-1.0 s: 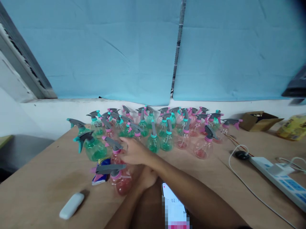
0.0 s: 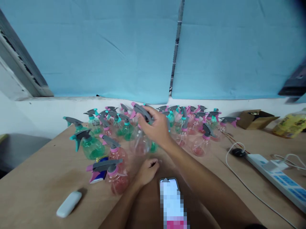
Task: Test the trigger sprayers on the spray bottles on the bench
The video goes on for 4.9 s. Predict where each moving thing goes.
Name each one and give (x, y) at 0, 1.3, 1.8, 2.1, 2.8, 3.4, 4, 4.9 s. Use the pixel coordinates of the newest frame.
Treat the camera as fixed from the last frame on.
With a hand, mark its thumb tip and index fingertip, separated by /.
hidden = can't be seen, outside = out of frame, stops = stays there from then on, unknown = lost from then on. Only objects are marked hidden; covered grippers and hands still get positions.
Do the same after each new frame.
pink spray bottle: (141, 139) (173, 154) (173, 154) (172, 154) (172, 155) (171, 155) (167, 140) (134, 142)
right hand: (139, 115)/(137, 111) (166, 149)/(159, 146) (166, 149)/(159, 146) (166, 148)/(159, 146) (165, 148)/(159, 147) (163, 147)/(158, 145) (167, 125)/(165, 131) (129, 130)/(130, 129)

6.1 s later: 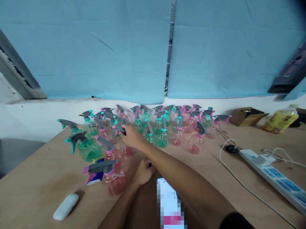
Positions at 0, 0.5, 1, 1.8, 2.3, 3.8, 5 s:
green spray bottle: (150, 138) (148, 141) (155, 149) (164, 154) (164, 154) (157, 150) (148, 137)
left hand: (157, 165)/(159, 164) (155, 165)/(150, 170) (153, 167)/(147, 170) (154, 166)/(148, 168) (154, 166)/(149, 169) (156, 162)/(158, 170) (153, 153)/(149, 146)
right hand: (121, 134)/(121, 132) (141, 122)/(143, 112) (150, 138)/(148, 130) (161, 148)/(155, 146) (161, 148)/(155, 146) (154, 148)/(156, 135) (166, 128)/(171, 116)

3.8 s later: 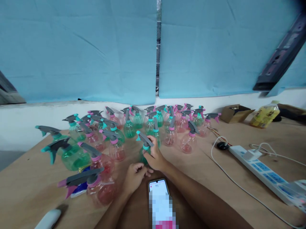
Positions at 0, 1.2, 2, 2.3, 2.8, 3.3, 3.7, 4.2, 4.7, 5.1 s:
green spray bottle: (147, 154) (136, 141) stops
green spray bottle: (156, 134) (156, 134) (156, 151) (156, 157) (155, 159) (155, 159) (156, 159) (156, 159) (155, 156) (153, 149)
left hand: (148, 167)/(150, 175) (144, 157)/(141, 149) (145, 157)/(146, 155) (147, 162)/(146, 170) (146, 166)/(144, 171) (146, 167)/(145, 172) (146, 167)/(145, 173) (146, 167)/(145, 173) (147, 166)/(146, 173) (148, 164)/(147, 172)
right hand: (145, 151)/(146, 138) (156, 130)/(161, 118) (149, 137)/(148, 132) (148, 150)/(142, 149) (151, 153)/(145, 152) (151, 152)/(145, 152) (151, 153)/(145, 152) (151, 153)/(144, 152) (149, 147)/(143, 139) (149, 146)/(153, 131)

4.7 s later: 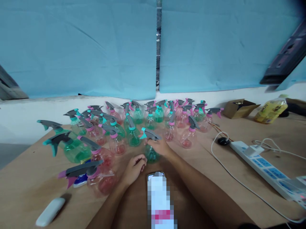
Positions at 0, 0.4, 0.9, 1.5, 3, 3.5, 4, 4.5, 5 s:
green spray bottle: (153, 151) (151, 143) (152, 135) (149, 133) stops
pink spray bottle: (170, 131) (170, 131) (170, 131) (170, 131) (162, 144) (153, 154) (153, 155) (152, 155) (156, 151)
right hand: (147, 141)/(141, 134) (148, 141)/(151, 126) (151, 137)/(155, 125) (149, 138)/(156, 121) (157, 134)/(154, 131) (148, 148)/(143, 149) stops

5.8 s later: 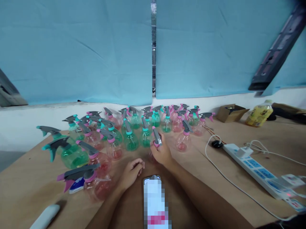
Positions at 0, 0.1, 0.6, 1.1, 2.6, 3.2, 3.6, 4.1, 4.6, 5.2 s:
pink spray bottle: (156, 148) (158, 149) (162, 139) (161, 136) stops
pink spray bottle: (183, 141) (183, 141) (183, 141) (183, 141) (155, 159) (152, 162) stops
right hand: (152, 144)/(155, 133) (156, 144)/(161, 131) (160, 136)/(165, 128) (158, 141)/(167, 128) (148, 153)/(144, 138) (147, 154)/(142, 152) stops

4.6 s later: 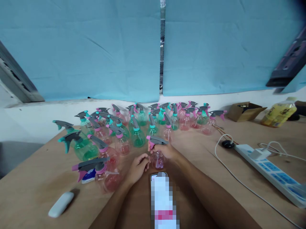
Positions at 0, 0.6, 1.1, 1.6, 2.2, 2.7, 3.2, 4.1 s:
pink spray bottle: (159, 157) (159, 157) (163, 153) (187, 140) (184, 141) stops
pink spray bottle: (108, 177) (108, 177) (108, 177) (108, 177) (108, 177) (107, 179) (127, 156) (159, 152)
right hand: (154, 149)/(149, 148) (154, 149)/(149, 149) (160, 148)/(158, 139) (183, 135)/(190, 125) (146, 143)/(147, 141) (95, 179)/(99, 163) (127, 139)/(126, 133) (153, 143)/(148, 139)

